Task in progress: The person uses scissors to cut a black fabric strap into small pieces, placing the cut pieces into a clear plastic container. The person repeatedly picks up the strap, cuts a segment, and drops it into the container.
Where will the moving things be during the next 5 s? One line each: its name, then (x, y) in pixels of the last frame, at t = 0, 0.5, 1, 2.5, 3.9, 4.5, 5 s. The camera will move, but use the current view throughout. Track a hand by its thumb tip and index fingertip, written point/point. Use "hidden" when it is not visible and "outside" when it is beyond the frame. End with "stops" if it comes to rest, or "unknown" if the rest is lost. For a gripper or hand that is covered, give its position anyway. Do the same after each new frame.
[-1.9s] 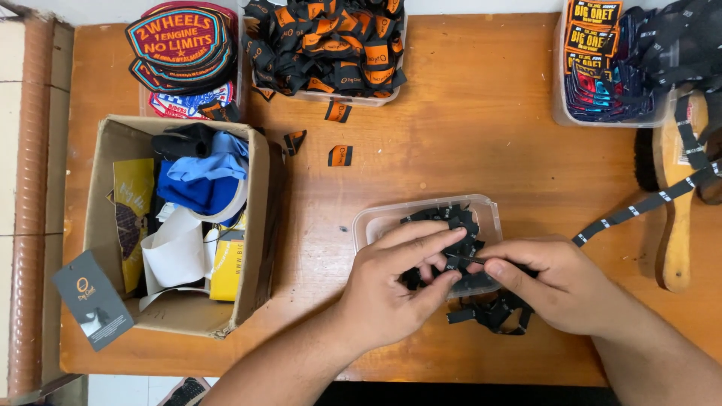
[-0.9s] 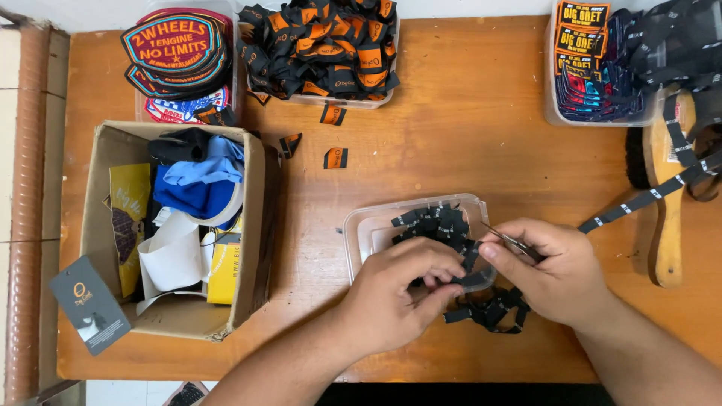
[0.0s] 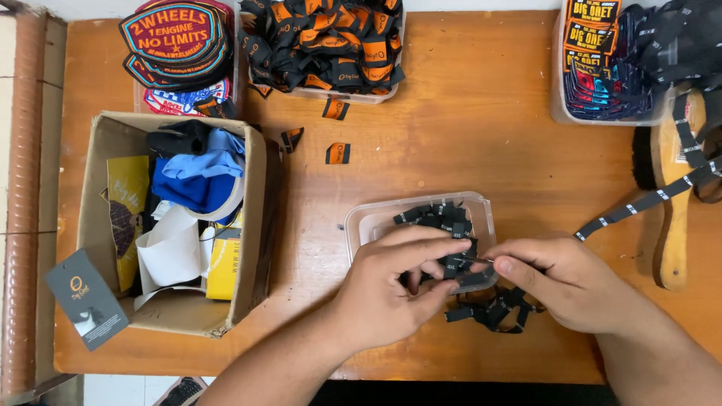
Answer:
small black thread snips: (487, 261) (486, 263) (485, 263) (520, 252) (487, 264) (496, 259) (495, 268)
left hand: (454, 285)/(467, 245) (454, 285)/(469, 247) (455, 286)/(470, 245) (454, 285)/(475, 253) (451, 290)/(469, 240) (448, 284)/(459, 227) (452, 289)/(466, 227)
right hand: (500, 263)/(472, 267) (495, 267)/(472, 273) (493, 269)/(468, 268) (505, 260)/(488, 236) (496, 267)/(471, 267) (502, 260)/(474, 262) (468, 283)/(463, 263)

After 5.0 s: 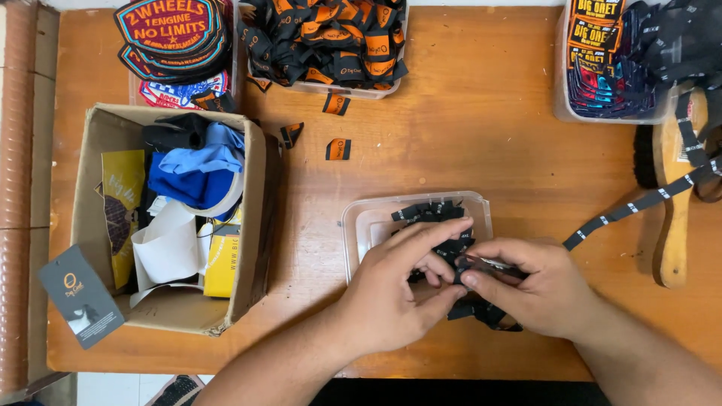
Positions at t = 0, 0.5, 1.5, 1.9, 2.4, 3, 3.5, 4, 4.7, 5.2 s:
small black thread snips: (496, 267) (509, 258) (494, 261) (490, 264) (489, 264) (529, 219) (522, 207) (552, 242) (568, 239) (501, 267)
clear plastic container of black pieces: (417, 242) (417, 242) (417, 242) (417, 242) (417, 242) (417, 242) (430, 227) (438, 229) stops
left hand: (454, 288)/(470, 226) (435, 259)/(450, 230) (450, 273)/(463, 239) (456, 277)/(468, 243) (455, 279)/(468, 243) (435, 267)/(447, 230) (436, 260)/(443, 220) (450, 273)/(455, 211) (466, 308)/(492, 277) (446, 290)/(477, 246)
right hand: (470, 282)/(464, 262) (481, 266)/(479, 260) (503, 267)/(477, 263) (500, 268)/(472, 267) (499, 269)/(470, 263) (484, 246)/(527, 240) (492, 230)/(516, 228) (492, 265)/(533, 267) (492, 252)/(545, 256) (518, 272)/(491, 274)

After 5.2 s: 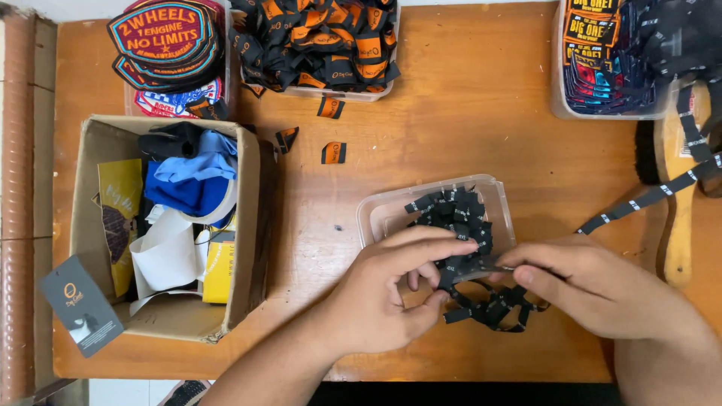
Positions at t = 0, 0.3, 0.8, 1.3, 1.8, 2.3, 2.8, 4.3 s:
small black thread snips: (501, 268) (496, 268) (495, 264) (490, 266) (489, 267) (487, 266) (510, 263) (516, 260)
left hand: (443, 294)/(473, 249) (444, 298)/(471, 247) (447, 295)/(473, 244) (450, 300)/(474, 245) (450, 301)/(476, 247) (451, 300)/(475, 245) (448, 291)/(462, 224) (451, 274)/(469, 269)
right hand: (518, 274)/(491, 275) (510, 267)/(485, 274) (504, 269)/(479, 269) (502, 271)/(474, 271) (499, 272)/(474, 270) (496, 269)/(473, 269) (487, 288)/(477, 263) (494, 272)/(478, 240)

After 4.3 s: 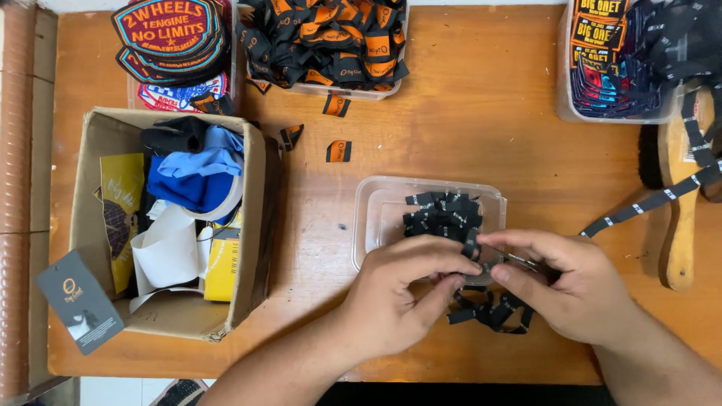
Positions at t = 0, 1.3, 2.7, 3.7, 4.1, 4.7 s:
small black thread snips: (521, 262) (486, 269) (484, 271) (495, 293) (534, 256) (534, 252)
left hand: (458, 274)/(476, 270) (456, 283)/(472, 251) (457, 285)/(473, 249) (436, 264)/(450, 221) (452, 276)/(462, 223) (469, 309)/(475, 266)
right hand: (498, 273)/(483, 240) (499, 272)/(472, 275) (498, 273)/(469, 272) (490, 300)/(477, 286) (491, 280)/(492, 255) (486, 261)/(488, 255)

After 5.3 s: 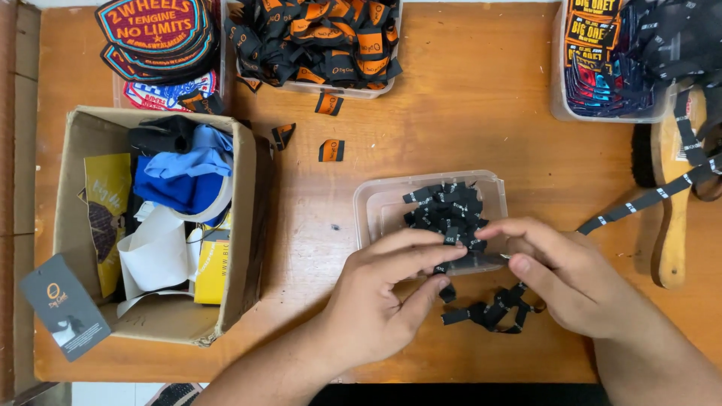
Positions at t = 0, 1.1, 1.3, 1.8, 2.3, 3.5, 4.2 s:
small black thread snips: (508, 257) (480, 273) (478, 274) (476, 271) (492, 263) (517, 246) (491, 274)
left hand: (443, 277)/(463, 250) (449, 289)/(470, 253) (450, 289)/(468, 253) (452, 287)/(469, 249) (446, 281)/(455, 228) (463, 301)/(465, 270) (453, 290)/(467, 248)
right hand: (515, 258)/(481, 234) (498, 279)/(465, 264) (497, 280)/(465, 266) (495, 278)/(463, 265) (504, 266)/(472, 262) (490, 254)/(488, 257) (514, 275)/(487, 287)

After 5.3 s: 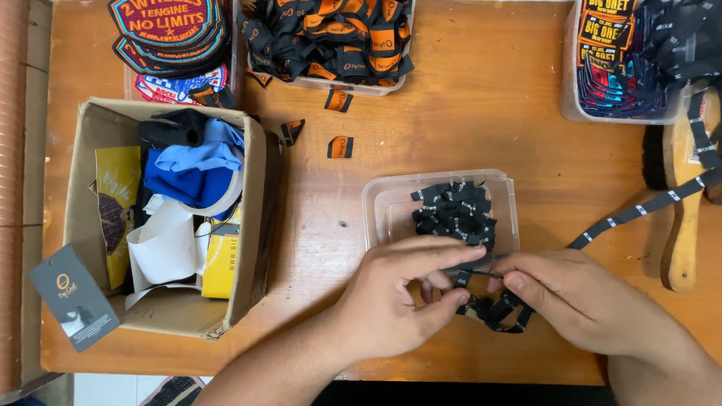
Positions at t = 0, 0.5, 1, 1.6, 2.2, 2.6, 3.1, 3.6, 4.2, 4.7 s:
small black thread snips: (492, 275) (503, 266) (502, 259) (525, 271) (527, 262) (498, 266) stops
left hand: (464, 291)/(483, 253) (459, 277)/(469, 225) (449, 264)/(457, 219) (473, 292)/(482, 229) (458, 284)/(477, 250) (461, 287)/(480, 251) (460, 290)/(481, 249) (460, 289)/(481, 248) (461, 290)/(483, 250) (456, 280)/(469, 223)
right hand: (513, 279)/(487, 287) (521, 271)/(494, 276) (518, 264)/(488, 263) (489, 282)/(492, 275) (543, 255)/(500, 271) (513, 273)/(487, 266) (507, 273)/(478, 270) (509, 270)/(478, 272) (507, 273)/(478, 272) (512, 269)/(483, 272)

